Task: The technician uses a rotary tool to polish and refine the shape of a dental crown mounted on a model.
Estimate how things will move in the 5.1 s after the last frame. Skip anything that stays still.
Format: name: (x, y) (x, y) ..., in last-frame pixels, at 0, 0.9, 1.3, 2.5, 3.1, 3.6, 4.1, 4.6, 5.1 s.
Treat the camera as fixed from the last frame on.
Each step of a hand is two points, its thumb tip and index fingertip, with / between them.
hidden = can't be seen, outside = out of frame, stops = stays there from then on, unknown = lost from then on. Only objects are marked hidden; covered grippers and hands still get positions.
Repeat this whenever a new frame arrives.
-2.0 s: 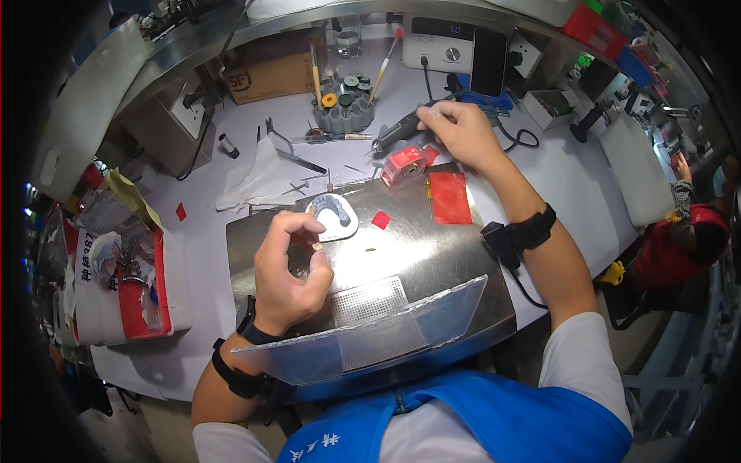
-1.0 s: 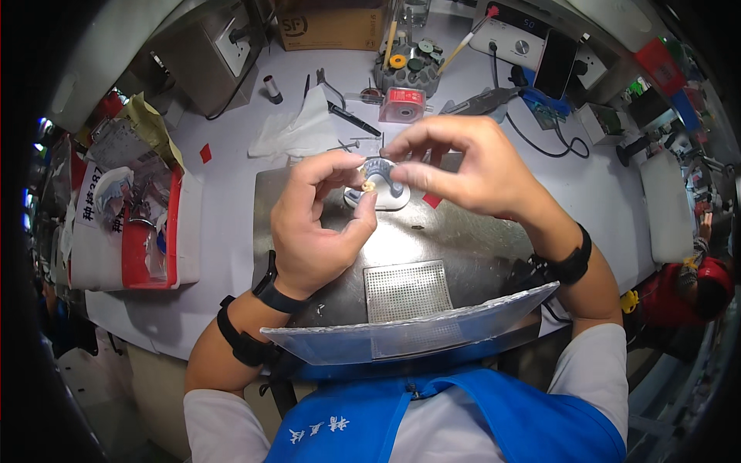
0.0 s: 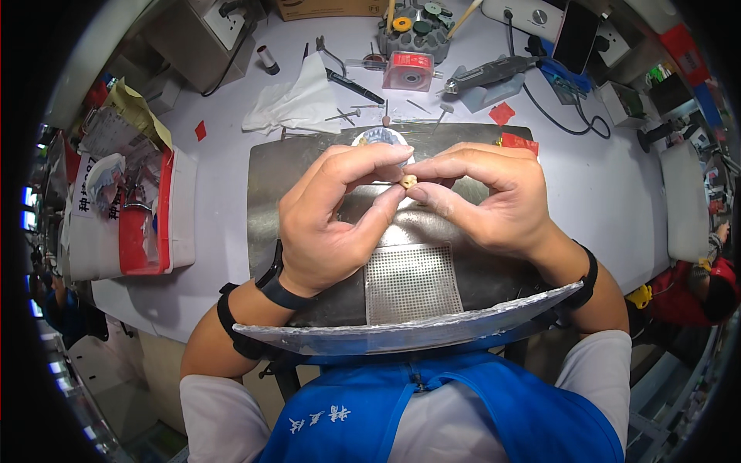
small ivory dental crown: (409, 182) (382, 191) (373, 194) (392, 186) (404, 193) (411, 193) stops
gray rotary handpiece: (489, 73) (489, 73) (489, 73) (560, 222) (560, 224) (548, 212) stops
left hand: (398, 193)/(398, 151) (393, 230)/(400, 198) (375, 201)/(381, 180) (388, 203)/(389, 170) (389, 202)/(401, 181) (391, 202)/(404, 184) stops
right hand: (420, 193)/(414, 173) (416, 222)/(408, 209) (489, 85)/(485, 105) (477, 215)/(480, 184) (463, 201)/(462, 198) (445, 201)/(450, 193) stops

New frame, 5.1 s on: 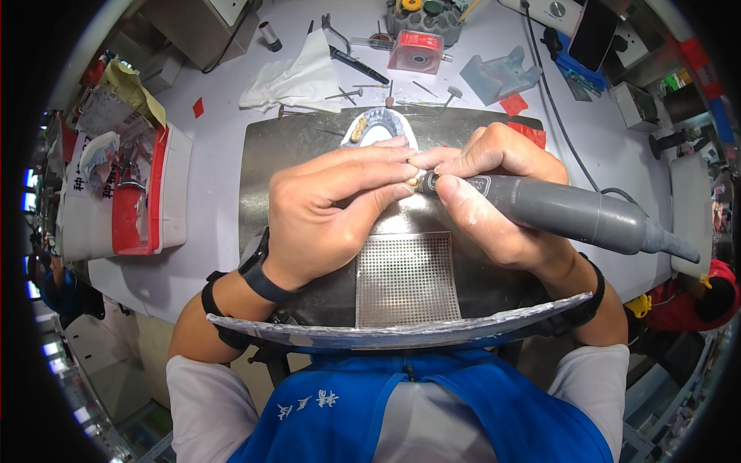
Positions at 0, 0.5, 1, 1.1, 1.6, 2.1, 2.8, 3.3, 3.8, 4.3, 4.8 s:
gray rotary handpiece: (556, 210) (555, 207) (554, 205) (554, 205) (553, 206) (556, 204) (489, 191) (461, 165) (464, 164) (471, 164) (474, 173)
right hand: (453, 190)/(460, 184) (448, 192)/(459, 185) (448, 191)/(458, 185) (450, 186)/(458, 181) (445, 191)/(456, 185) (447, 188)/(451, 181) (423, 195)/(441, 187) (406, 184)/(427, 175) (404, 184)/(427, 174) (413, 186)/(428, 173) (409, 189)/(429, 178)

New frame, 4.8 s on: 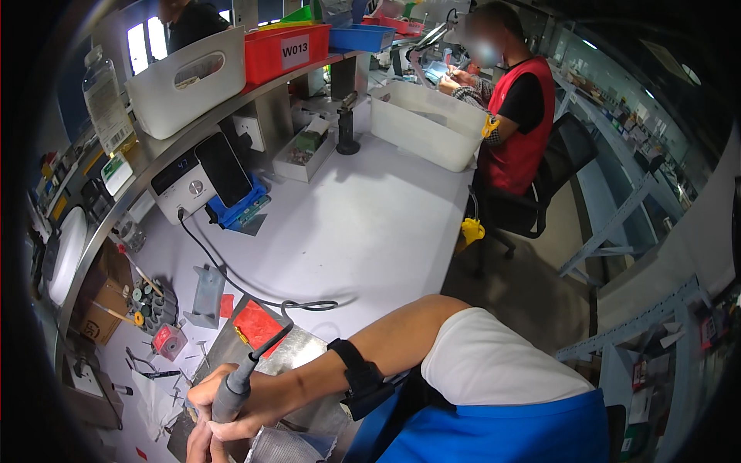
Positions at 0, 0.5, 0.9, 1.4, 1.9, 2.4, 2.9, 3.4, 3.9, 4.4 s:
gray rotary handpiece: (233, 391) (233, 393) (234, 395) (234, 394) (233, 395) (227, 392) (230, 395) (262, 384) (234, 339) (232, 380)
left hand: (219, 437)/(211, 429) (220, 437)/(212, 428) (220, 441)/(212, 428) (215, 436)/(207, 427) (216, 439)/(210, 430) (220, 449)/(221, 429) (220, 453)/(209, 429) (230, 433)/(222, 422) (193, 417)/(183, 405) (228, 370)/(217, 358)
right hand: (222, 430)/(225, 414) (224, 433)/(224, 416) (224, 433)/(226, 416) (222, 429)/(224, 416) (223, 431)/(224, 415) (222, 429)/(222, 414) (223, 434)/(222, 419) (228, 426)/(225, 421) (200, 355)/(198, 350) (200, 400)/(197, 374)

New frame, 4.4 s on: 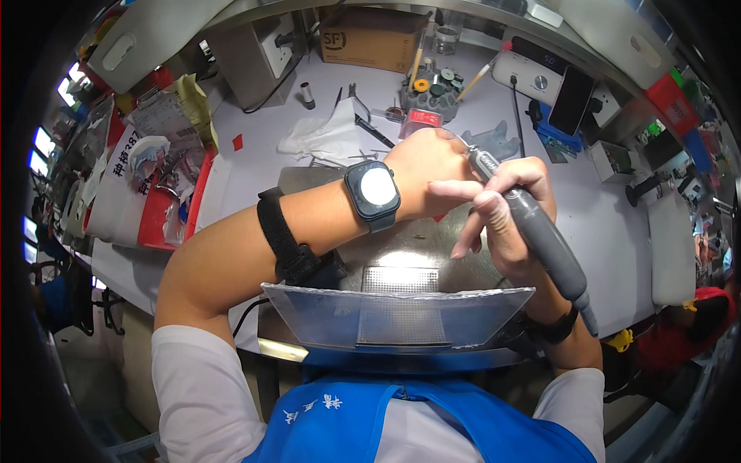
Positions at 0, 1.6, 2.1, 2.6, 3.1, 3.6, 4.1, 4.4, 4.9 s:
gray rotary handpiece: (538, 231) (554, 228) (544, 249) (540, 261) (486, 245) (482, 242) (492, 239) (499, 241) (489, 243)
left hand: (453, 200)/(459, 183) (409, 214)/(420, 198) (405, 223)/(415, 210) (405, 226)/(417, 213) (381, 222)/(388, 210) (385, 223)/(392, 213) (390, 225)/(400, 215) stops
right hand: (481, 201)/(497, 184) (496, 215)/(502, 192) (472, 236)/(475, 228) (462, 234)/(467, 231) (433, 229)/(447, 223) (430, 233)/(441, 226) (427, 225)/(430, 222) (435, 226)/(442, 226) (431, 227)/(437, 228)

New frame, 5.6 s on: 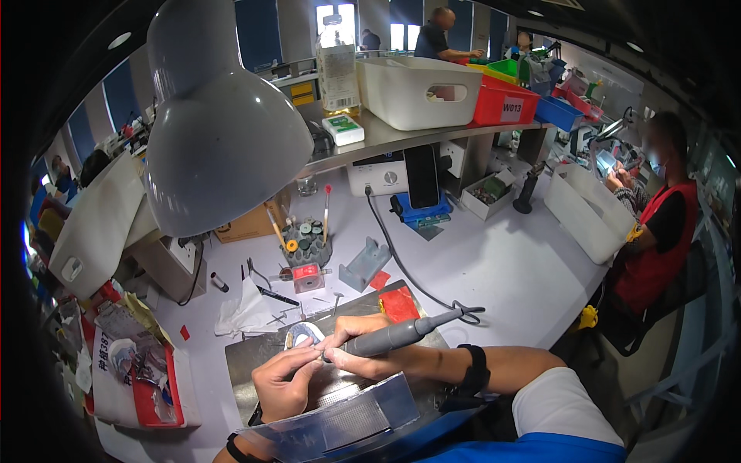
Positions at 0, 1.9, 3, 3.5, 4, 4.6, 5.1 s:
small ivory dental crown: hidden hidden (329, 354) (314, 349) (311, 348) (316, 350) (324, 351)
gray rotary handpiece: (388, 338) (401, 332) (396, 329) (402, 321) (396, 324) (397, 334) (401, 339)
right hand: (332, 354)/(337, 352) (342, 351)/(345, 350) (343, 349)/(351, 345) (363, 322)/(369, 323) (357, 328)/(360, 323) (350, 342)/(350, 338) (343, 351)/(346, 346)

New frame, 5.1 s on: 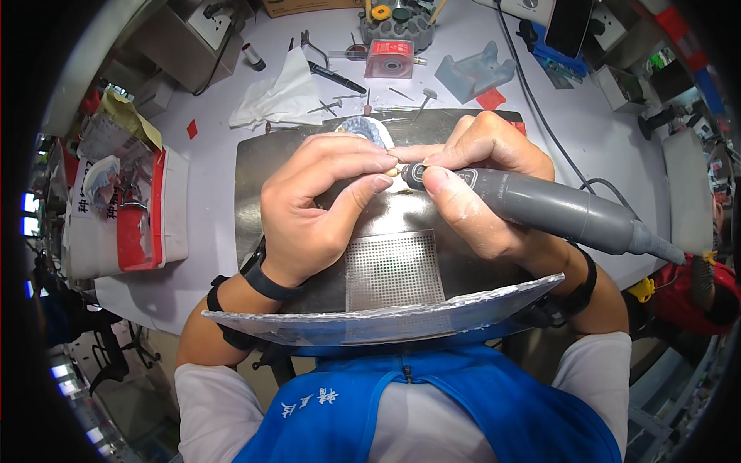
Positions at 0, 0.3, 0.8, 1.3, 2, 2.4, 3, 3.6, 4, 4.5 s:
gray rotary handpiece: (542, 205) (536, 203) (532, 193) (532, 192) (530, 192) (527, 189) (528, 187) (504, 178) (498, 183) (497, 183)
left hand: (378, 181)/(386, 165) (381, 184)/(387, 168) (379, 183)/(387, 166) (380, 184)/(389, 166) (378, 183)/(387, 166) (376, 183)/(388, 167) (375, 180)/(383, 164) (369, 183)/(376, 152) (382, 189)/(388, 160) (377, 196)/(378, 166)
right hand: (435, 184)/(442, 177) (433, 184)/(440, 178) (432, 180)/(442, 172) (431, 176)/(442, 177) (430, 178)/(446, 176) (432, 176)/(447, 174) (435, 170)/(446, 169) (423, 171)/(429, 131) (413, 183)/(419, 139) (417, 187)/(423, 139)

